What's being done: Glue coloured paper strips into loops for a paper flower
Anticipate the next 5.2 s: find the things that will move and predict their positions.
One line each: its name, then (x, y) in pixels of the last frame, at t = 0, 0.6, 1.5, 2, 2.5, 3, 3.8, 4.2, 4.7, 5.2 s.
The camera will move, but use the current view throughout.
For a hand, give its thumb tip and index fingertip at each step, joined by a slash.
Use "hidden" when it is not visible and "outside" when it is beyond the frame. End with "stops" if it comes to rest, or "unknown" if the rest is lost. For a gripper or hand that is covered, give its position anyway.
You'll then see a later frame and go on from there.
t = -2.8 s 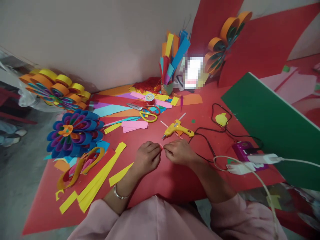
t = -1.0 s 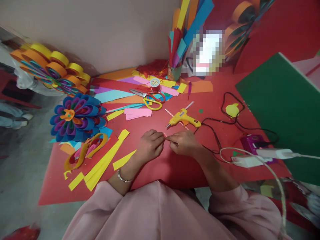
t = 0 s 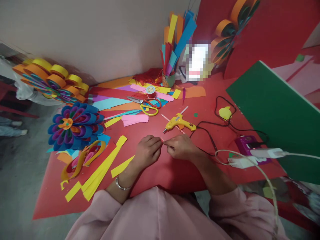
left hand: (160, 147)/(164, 144) (160, 147)/(164, 144) (160, 147)/(165, 144) (160, 147)/(165, 144) (160, 148)/(164, 145) (158, 150)/(158, 142) (161, 149)/(163, 145) stops

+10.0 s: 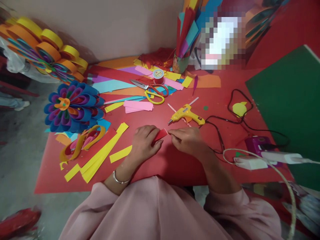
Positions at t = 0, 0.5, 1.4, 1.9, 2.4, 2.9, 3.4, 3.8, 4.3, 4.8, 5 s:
left hand: (162, 139)/(160, 131) (161, 139)/(160, 133) (165, 146)/(163, 137) (161, 141)/(160, 134) (161, 141)/(161, 131) (161, 139)/(162, 136) (160, 138)/(162, 136) (161, 138)/(163, 135) stops
right hand: (173, 135)/(168, 133) (172, 129)/(170, 131) (170, 131)/(170, 135) (176, 126)/(179, 134) (175, 123)/(177, 126) (173, 141)/(166, 130) (169, 142)/(164, 130) (169, 142)/(164, 130) (165, 137)/(163, 130) (164, 139)/(162, 133) (164, 139)/(161, 134)

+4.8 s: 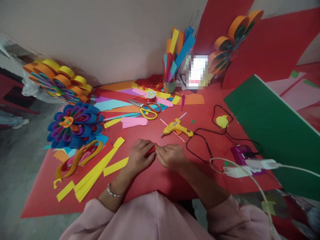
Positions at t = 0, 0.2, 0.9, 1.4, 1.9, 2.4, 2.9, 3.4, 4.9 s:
yellow paper strip with red loop: (120, 165) (119, 166) (138, 157) (135, 158) (131, 161) (131, 159) (136, 152) (153, 149) (153, 148)
left hand: (154, 151)/(156, 145) (154, 151)/(156, 145) (150, 156)/(146, 144) (131, 165)/(129, 157) (107, 166)/(106, 165) (97, 168)/(96, 163) (123, 153)/(125, 143) (148, 155)/(151, 151) (149, 154)/(152, 150)
right hand: (157, 151)/(156, 146) (157, 152)/(155, 147) (163, 148)/(160, 141) (161, 150)/(157, 142) (154, 152)/(152, 143) (154, 154)/(153, 146) (152, 156)/(151, 147) (151, 156)/(151, 144) (176, 136)/(180, 123)

